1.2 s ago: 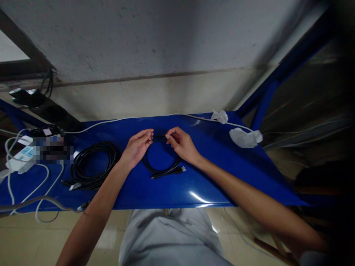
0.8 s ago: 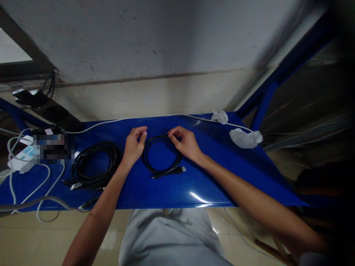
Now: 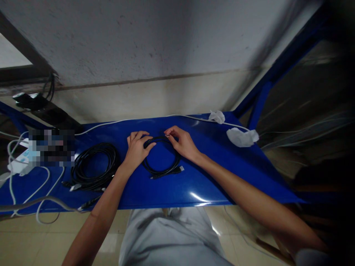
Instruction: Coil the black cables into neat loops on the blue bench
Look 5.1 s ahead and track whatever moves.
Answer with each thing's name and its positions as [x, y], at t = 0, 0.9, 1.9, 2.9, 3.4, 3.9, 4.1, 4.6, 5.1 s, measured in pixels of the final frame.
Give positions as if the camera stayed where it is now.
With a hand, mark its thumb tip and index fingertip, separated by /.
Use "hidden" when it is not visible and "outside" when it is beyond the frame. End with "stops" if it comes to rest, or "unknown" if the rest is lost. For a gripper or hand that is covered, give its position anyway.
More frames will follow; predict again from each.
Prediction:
small coiled black cable: [161, 155] [164, 158] [163, 159] [162, 164] stops
left hand: [155, 143]/[154, 139] [155, 142]/[162, 137] [159, 143]/[160, 143] [160, 143]/[162, 143] [160, 143]/[162, 143] [161, 142]/[162, 143] [160, 142]/[162, 143] [163, 147]/[161, 145] [164, 147]/[162, 145]
right hand: [167, 135]/[166, 135] [166, 136]/[167, 137] [164, 137]/[166, 138] [162, 145]/[160, 147] [163, 146]/[160, 147] [162, 144]/[162, 146] stops

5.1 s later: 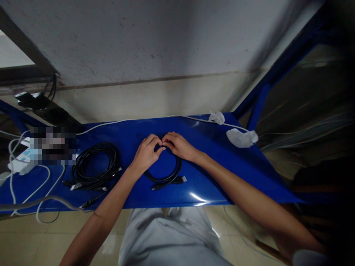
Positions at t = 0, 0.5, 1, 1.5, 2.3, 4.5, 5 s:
right hand: [163, 143]/[162, 145] [165, 142]/[163, 144] [164, 144]/[163, 145] [164, 142]/[164, 143] [164, 144]/[162, 147] [139, 138]/[134, 137] [147, 134]/[144, 137]

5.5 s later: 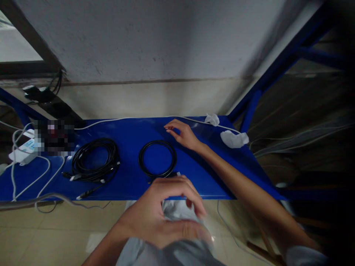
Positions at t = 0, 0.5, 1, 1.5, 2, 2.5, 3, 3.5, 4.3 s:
small coiled black cable: [158, 159] [159, 149] [154, 131] stops
right hand: [167, 130]/[164, 130] [171, 131]/[169, 132] [170, 135]/[166, 136] [165, 140]/[163, 142] [163, 139]/[163, 140] [162, 142]/[162, 144] [162, 144]/[162, 144] [161, 144]/[161, 145] [166, 142]/[162, 143]

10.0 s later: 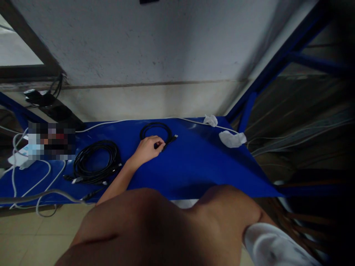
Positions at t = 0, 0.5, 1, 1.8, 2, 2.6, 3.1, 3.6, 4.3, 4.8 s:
small coiled black cable: [156, 135] [156, 135] [157, 142] [159, 152] [157, 153] [129, 148] [99, 158] [111, 155] hidden hidden
bundle of coiled black cables: [97, 163] [97, 163] [97, 163] [97, 163] [97, 163] [97, 163] [97, 163] [109, 159] [167, 143] [166, 142]

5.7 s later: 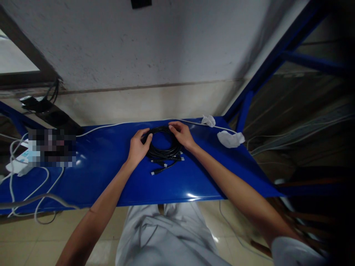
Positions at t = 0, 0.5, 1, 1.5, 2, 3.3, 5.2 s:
left hand: [152, 134]/[151, 129] [131, 126]/[131, 126] stops
right hand: [169, 125]/[168, 125] [195, 109]/[188, 118] [197, 109]/[189, 118] [196, 109]/[189, 119] [195, 110]/[188, 120] [193, 110]/[188, 120] [189, 112]/[185, 122]

